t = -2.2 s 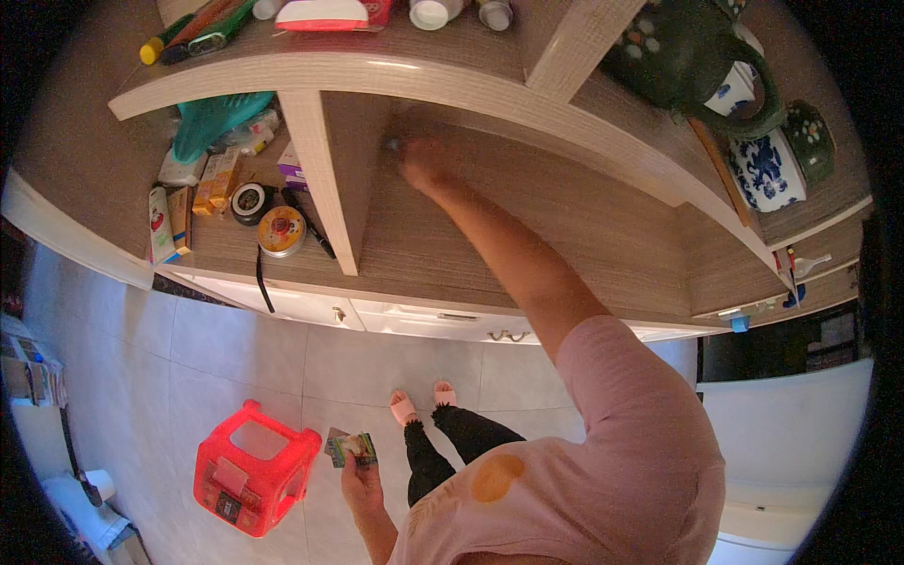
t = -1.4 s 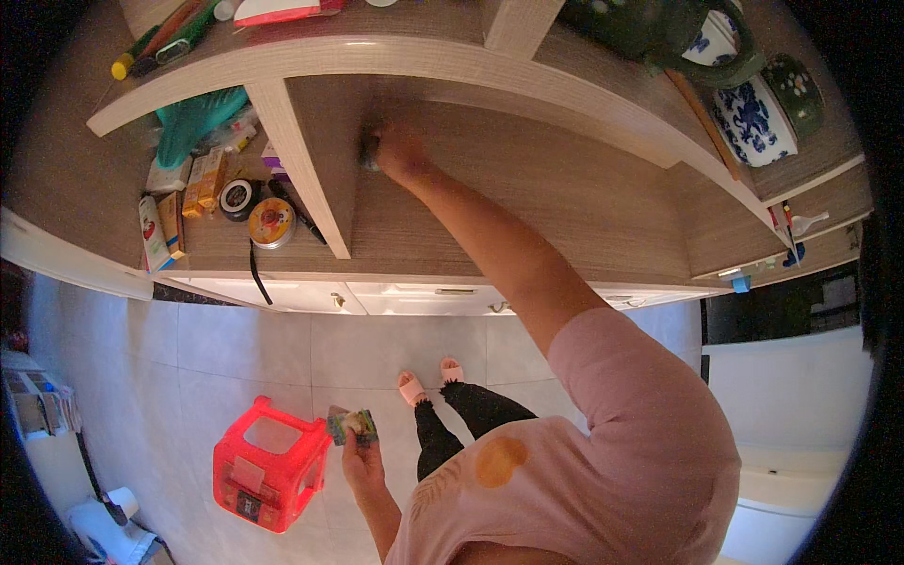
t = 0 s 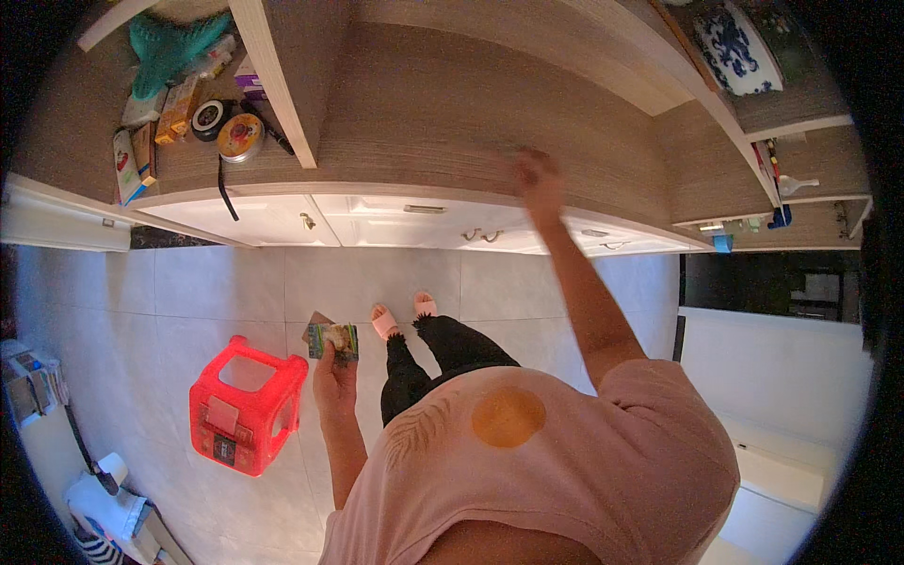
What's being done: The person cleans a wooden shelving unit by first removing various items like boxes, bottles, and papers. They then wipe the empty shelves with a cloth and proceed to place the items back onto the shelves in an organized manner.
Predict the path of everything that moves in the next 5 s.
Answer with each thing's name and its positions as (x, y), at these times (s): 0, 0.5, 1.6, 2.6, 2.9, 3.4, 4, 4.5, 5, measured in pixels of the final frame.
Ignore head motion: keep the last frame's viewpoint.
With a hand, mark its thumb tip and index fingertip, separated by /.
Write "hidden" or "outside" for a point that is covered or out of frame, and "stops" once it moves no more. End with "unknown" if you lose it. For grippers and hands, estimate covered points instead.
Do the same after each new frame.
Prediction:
small blue-green cloth: (514, 153) (472, 164) (530, 132) (571, 165) (622, 187) (596, 189) (605, 194) (588, 193) (587, 192)
bunch of colorful cards: (332, 339) (371, 326) (430, 348) (433, 327) (426, 330) (427, 325) (424, 330) (426, 331) (431, 321)
left hand: (324, 345)/(329, 332) (367, 333)/(372, 320) (426, 357)/(426, 342) (430, 331)/(432, 317) (423, 335)/(425, 321) (423, 334)/(423, 319) (419, 337)/(419, 322) (420, 337)/(420, 323) (425, 329)/(428, 314)
right hand: (517, 168)/(519, 154) (490, 177)/(488, 165) (540, 145)/(540, 133) (558, 171)/(555, 158) (620, 185)/(619, 171) (599, 197)/(599, 183) (616, 191)/(613, 184) (593, 177)/(593, 173) (594, 180)/(592, 171)

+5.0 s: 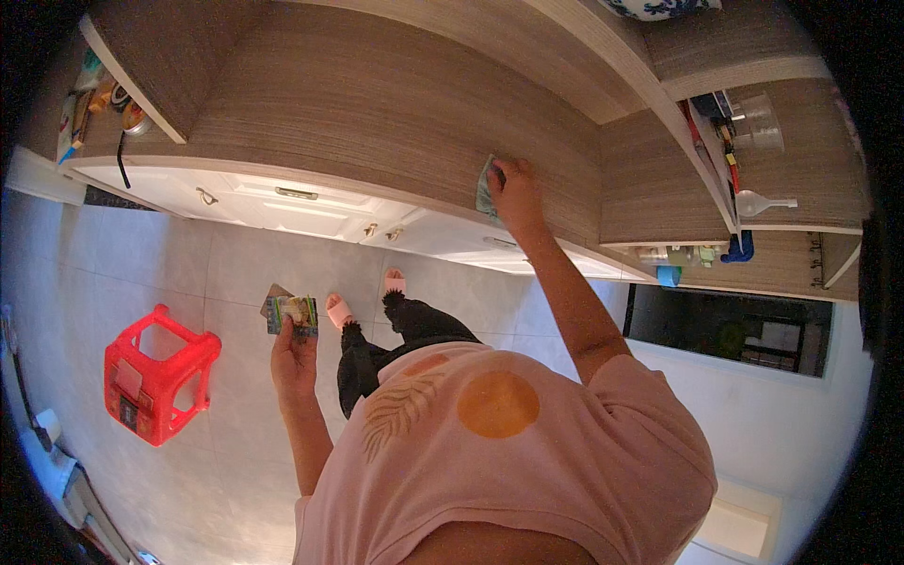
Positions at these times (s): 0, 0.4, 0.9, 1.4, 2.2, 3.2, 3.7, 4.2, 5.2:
small blue-green cloth: (487, 189) (492, 177) (501, 171) (487, 158) (529, 127) (498, 73) (381, 20) (498, 62) (505, 80)
bunch of colorful cards: (290, 312) (290, 314) (292, 309) (293, 313) (300, 318) (307, 304) (301, 317) (299, 325) (328, 318)
left hand: (280, 320)/(290, 305) (281, 321)/(289, 307) (284, 316)/(292, 302) (286, 319)/(292, 304) (291, 323)/(298, 310) (299, 314)/(308, 300) (296, 323)/(303, 310) (289, 330)/(298, 318) (322, 325)/(327, 311)
right hand: (496, 176)/(496, 166) (491, 179)/(496, 168) (495, 164)/(494, 158) (488, 166)/(483, 159) (527, 120)/(525, 118) (493, 84)/(490, 80) (398, 32)/(396, 22) (495, 77)/(489, 68) (572, 115)/(569, 109)

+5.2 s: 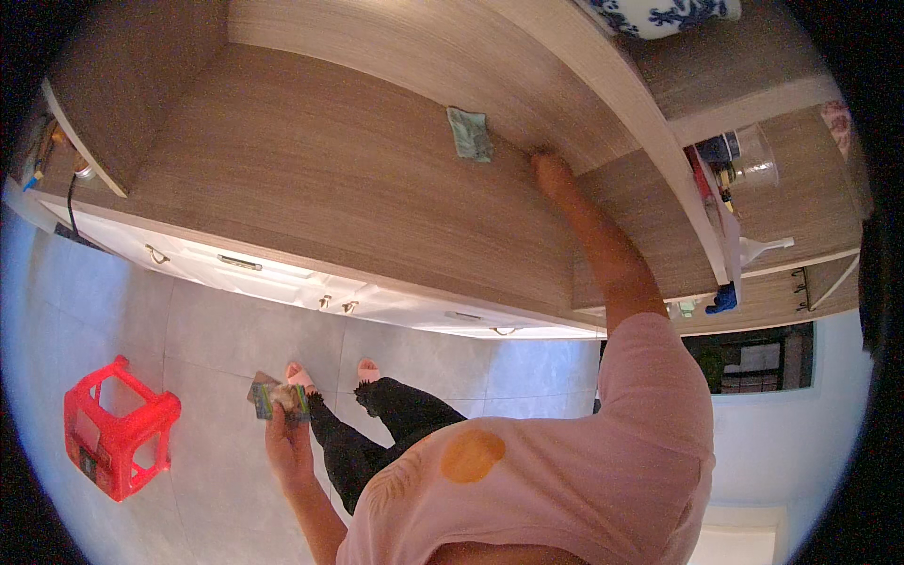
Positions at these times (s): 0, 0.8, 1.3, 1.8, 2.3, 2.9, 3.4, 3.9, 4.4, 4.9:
small blue-green cloth: (469, 134) (469, 134) (469, 134) (443, 126) (440, 125) (446, 123) (548, 169) (557, 182) (551, 191) (551, 194)
bunch of colorful cards: (280, 398) (367, 314) (361, 318) (327, 346) (324, 351) (335, 347) (352, 349) (351, 369) (341, 368) (338, 369)
clear plastic straw: hidden (426, 254) (366, 263) (326, 322) (318, 312) (333, 310) (345, 315) (341, 328) (331, 329) (328, 329)
left hand: (273, 407)/(279, 390) (356, 321)/(369, 302) (354, 325)/(365, 308) (324, 354)/(330, 338) (318, 355)/(324, 344) (328, 353)/(333, 341) (345, 352)/(350, 340) (350, 375)/(346, 358) (339, 375)/(342, 361) (337, 377)/(340, 363)
right hand: (539, 170)/(536, 164) (425, 227)/(407, 215) (377, 239)/(369, 230) (449, 131)/(448, 121) (445, 130)/(443, 118) (451, 128)/(449, 114) (541, 176)/(542, 167) (557, 183)/(559, 180) stops

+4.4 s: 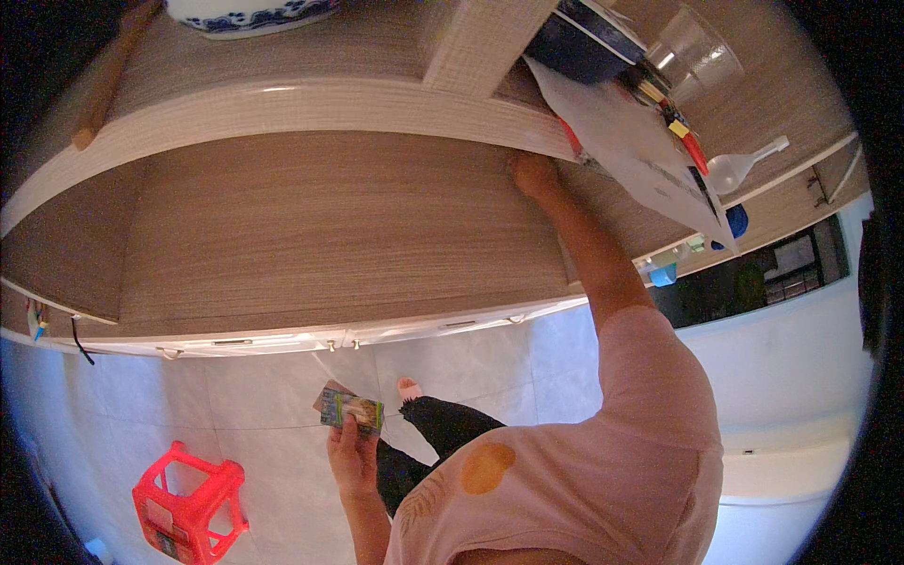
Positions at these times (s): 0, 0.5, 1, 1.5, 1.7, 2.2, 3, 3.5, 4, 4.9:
small blue-green cloth: (513, 165) (515, 168) (525, 166) (552, 252) (563, 274) (546, 275) (538, 273) (541, 271) (466, 233) (488, 188)
bunch of colorful cards: (349, 410) (346, 412) (353, 420) (321, 432) (309, 436) (293, 423) (301, 424) (291, 429) (295, 429) (279, 459)
clear plastic straw: (329, 377) (327, 378) (332, 386) (298, 392) (287, 395) (273, 381) (281, 385) (269, 389) (273, 384) (250, 430)
left hand: (348, 417)/(349, 402) (346, 420)/(347, 405) (351, 428)/(350, 412) (318, 441)/(321, 423) (306, 445)/(308, 425) (286, 435)/(288, 412) (295, 435)/(297, 413) (284, 438)/(286, 415) (289, 441)/(291, 420) (275, 470)/(274, 450)
right hand: (514, 160)/(515, 153) (518, 159)/(520, 156) (528, 175)/(530, 173) (550, 261)/(552, 259) (554, 287)/(557, 284) (553, 263)/(543, 252) (533, 272)/(532, 255) (519, 279)/(518, 266) (438, 256)/(430, 236) (498, 181)/(499, 180)

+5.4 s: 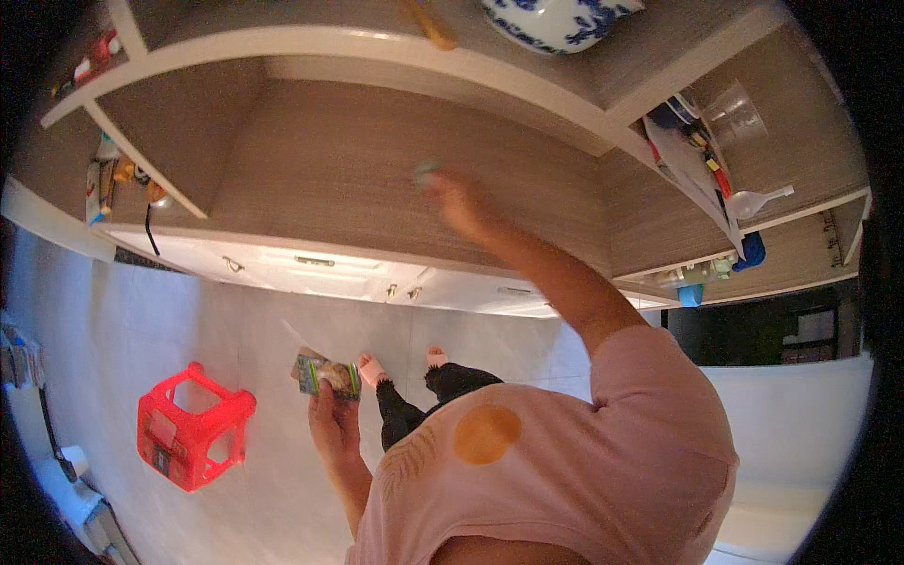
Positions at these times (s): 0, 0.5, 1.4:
small blue-green cloth: (425, 174) (336, 181) (222, 213)
bunch of colorful cards: (326, 374) (313, 387) (273, 435)
clear plastic straw: (301, 343) (290, 358) (243, 415)
left hand: (322, 383)/(325, 367) (306, 395)/(311, 379) (266, 442)/(268, 425)
right hand: (446, 189)/(444, 184) (356, 193)/(361, 194) (233, 223)/(227, 218)

